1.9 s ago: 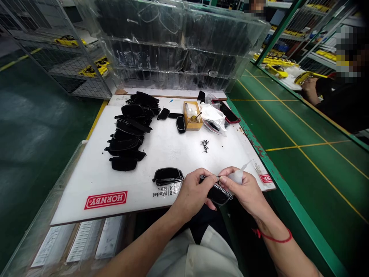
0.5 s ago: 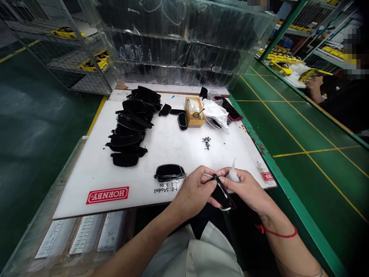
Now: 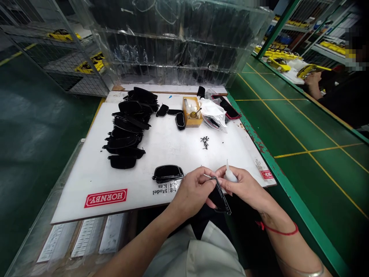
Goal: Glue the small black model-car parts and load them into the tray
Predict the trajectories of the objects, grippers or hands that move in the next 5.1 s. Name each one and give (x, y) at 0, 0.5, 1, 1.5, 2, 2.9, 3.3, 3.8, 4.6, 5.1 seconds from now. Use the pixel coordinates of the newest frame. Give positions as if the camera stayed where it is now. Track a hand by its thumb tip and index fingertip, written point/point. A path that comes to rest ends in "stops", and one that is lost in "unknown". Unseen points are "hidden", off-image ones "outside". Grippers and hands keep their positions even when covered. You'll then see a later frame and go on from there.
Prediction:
white glue bottle: (230, 175) (255, 179) (257, 184) (252, 181) (253, 182) (254, 182) (241, 135) (218, 108) (255, 164) (260, 128)
black model-car part: (220, 195) (218, 182) stops
thin applicator stick: (198, 112) (198, 112) (198, 112) (198, 112) (198, 112) (198, 112) (198, 112) (201, 109) (220, 161) (221, 131)
left hand: (216, 181)/(219, 181) (211, 169)/(211, 169) (210, 170)/(212, 168) (210, 170)/(212, 168) (211, 170)/(212, 168) (210, 170)/(212, 169) (210, 170)/(211, 167) (211, 171)/(210, 167) (211, 170)/(211, 167) (215, 174)/(214, 168)
right hand: (216, 179)/(216, 180) (243, 178)/(247, 166) (246, 177)/(246, 173) (241, 175)/(241, 170) (240, 175)/(241, 172) (241, 176)/(242, 172) (231, 139)/(237, 136) (207, 104)/(207, 104) (232, 157)/(232, 153) (238, 121)/(240, 119)

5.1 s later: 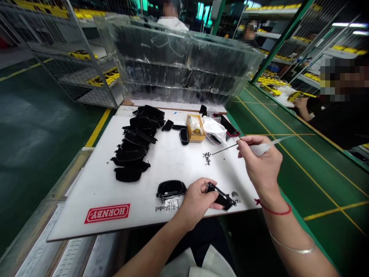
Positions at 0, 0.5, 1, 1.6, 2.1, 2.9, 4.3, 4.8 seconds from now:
white glue bottle: (260, 149) (216, 124) (218, 159) (223, 158) (237, 177) (245, 190) (246, 194) (247, 196)
black model-car part: (221, 197) (220, 198) (219, 198) (219, 200) (223, 208) (229, 215) stops
thin applicator stick: (224, 149) (202, 126) stops
left hand: (219, 191)/(217, 185) (218, 192)/(217, 185) (217, 191)/(217, 187) (211, 183)/(217, 189) (222, 190)/(221, 193) (227, 193)/(229, 202) (227, 195)/(231, 204) (227, 194)/(229, 201)
right hand: (240, 142)/(242, 140) (210, 120)/(207, 119) (210, 162)/(208, 162) (216, 161)/(215, 163) (224, 188)/(224, 187) (229, 196)/(227, 195) (231, 196)/(228, 195) (227, 197)/(227, 194)

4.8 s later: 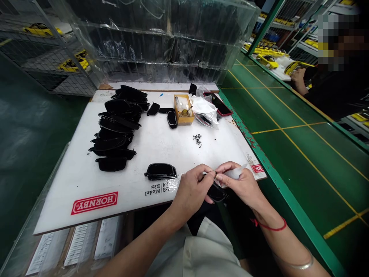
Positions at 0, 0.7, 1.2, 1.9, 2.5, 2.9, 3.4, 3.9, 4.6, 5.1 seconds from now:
white glue bottle: (235, 173) (235, 176) (234, 176) (233, 178) (244, 189) (240, 192) (239, 190) (249, 188) (250, 192) (249, 192)
black model-car part: (216, 192) (219, 196) (218, 195) (220, 201) (214, 183) (215, 184) (214, 185) (215, 184) (220, 183) (220, 182)
left hand: (214, 173)/(217, 180) (215, 177)/(218, 186) (215, 177)/(218, 186) (215, 179)/(219, 186) (206, 168)/(211, 173) (208, 169)/(213, 175) (207, 172)/(213, 176) (212, 177)/(212, 175) (225, 185)/(228, 184) (226, 185)/(229, 183)
right hand: (216, 176)/(216, 173) (219, 175)/(218, 175) (218, 177)/(218, 176) (218, 177)/(219, 179) (233, 187)/(232, 188) (233, 189)/(231, 189) (229, 189)/(225, 185) (228, 187)/(226, 180) (229, 189)/(227, 183) (230, 190)/(227, 183)

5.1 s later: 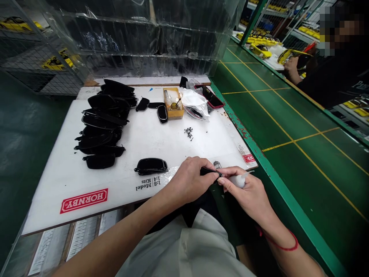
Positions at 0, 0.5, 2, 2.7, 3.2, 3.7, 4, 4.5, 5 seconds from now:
white glue bottle: (238, 181) (238, 181) (259, 183) (258, 183) (267, 180) (239, 139) (227, 120) (192, 93) (260, 147)
black model-car part: (210, 172) (210, 171) (208, 173) (208, 174) (208, 173) (205, 171) (201, 169) (200, 167) (203, 166)
thin applicator stick: (178, 101) (178, 101) (178, 101) (178, 101) (178, 101) (178, 101) (178, 101) (179, 99) (222, 149)
left hand: (215, 175)/(218, 173) (216, 174)/(217, 173) (206, 170)/(211, 170) (205, 170)/(210, 170) (205, 170)/(209, 170) (201, 168)/(207, 166) (197, 166)/(203, 164) (196, 165)/(202, 164) (198, 166)/(205, 162)
right hand: (219, 180)/(217, 173) (219, 179)/(218, 173) (244, 175)/(245, 172) (242, 176)/(243, 173) (250, 173)/(252, 170) unknown

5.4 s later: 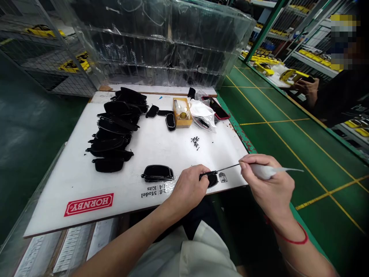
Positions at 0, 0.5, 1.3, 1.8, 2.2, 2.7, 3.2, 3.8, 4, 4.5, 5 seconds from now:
white glue bottle: (264, 172) (261, 179) (266, 175) (235, 115) (196, 110) (202, 162) (210, 170) (214, 168) (214, 166) (210, 174) (217, 167)
black model-car part: (210, 178) (209, 178) (207, 178) (181, 181) (141, 171) (169, 180) (179, 177) (182, 174) (184, 174) (181, 173) (122, 173)
thin applicator stick: (228, 168) (226, 169) (228, 168) (209, 115) (187, 110) stops
left hand: (206, 177)/(214, 176) (205, 175)/(213, 176) (204, 180)/(209, 173) (179, 177)/(182, 176) (140, 169)/(143, 163) (168, 180)/(171, 171) (186, 176)/(177, 161) (189, 173)/(180, 159) (190, 174)/(182, 159) (189, 174)/(182, 159) (123, 169)/(126, 162)
right hand: (243, 164)/(243, 162) (239, 171)/(240, 169) (242, 166)/(245, 164) (219, 110)/(221, 109) (190, 109)/(189, 105) (185, 170)/(184, 169) (192, 172)/(190, 172) (195, 172)/(194, 171) (195, 170)/(194, 171) (198, 174)/(194, 172) (200, 170)/(200, 164)

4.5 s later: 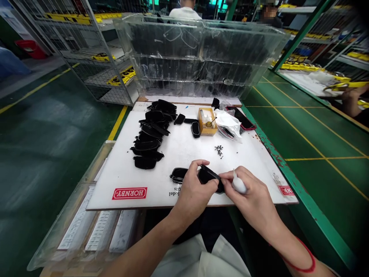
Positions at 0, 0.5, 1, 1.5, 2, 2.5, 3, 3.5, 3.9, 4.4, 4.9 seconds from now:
white glue bottle: (239, 184) (245, 178) (245, 183) (241, 185) (239, 188) (247, 192) (249, 193) (248, 191) (242, 194) (241, 190) (238, 190)
black model-car part: (210, 178) (159, 171) (148, 157) (146, 162) stops
black model-car part: (179, 175) (179, 175) (179, 175) (187, 169) (212, 187) (217, 188) (217, 187) stops
left hand: (217, 180)/(210, 165) (160, 167)/(161, 162) (162, 167)/(163, 157) (182, 170)/(183, 169) (219, 190)/(214, 184) (222, 191)/(217, 190) (224, 190)/(219, 188) (224, 187)/(219, 187) (219, 181)/(218, 188) (219, 180)/(218, 186) (219, 180)/(218, 184)
right hand: (226, 182)/(221, 179) (227, 178)/(226, 173) (228, 180)/(228, 180) (225, 183)/(224, 183) (221, 189)/(219, 186) (228, 193)/(225, 190) (230, 192)/(227, 190) (230, 189)/(228, 190) (233, 192)/(227, 188) (231, 188)/(226, 189) (232, 190)/(226, 188)

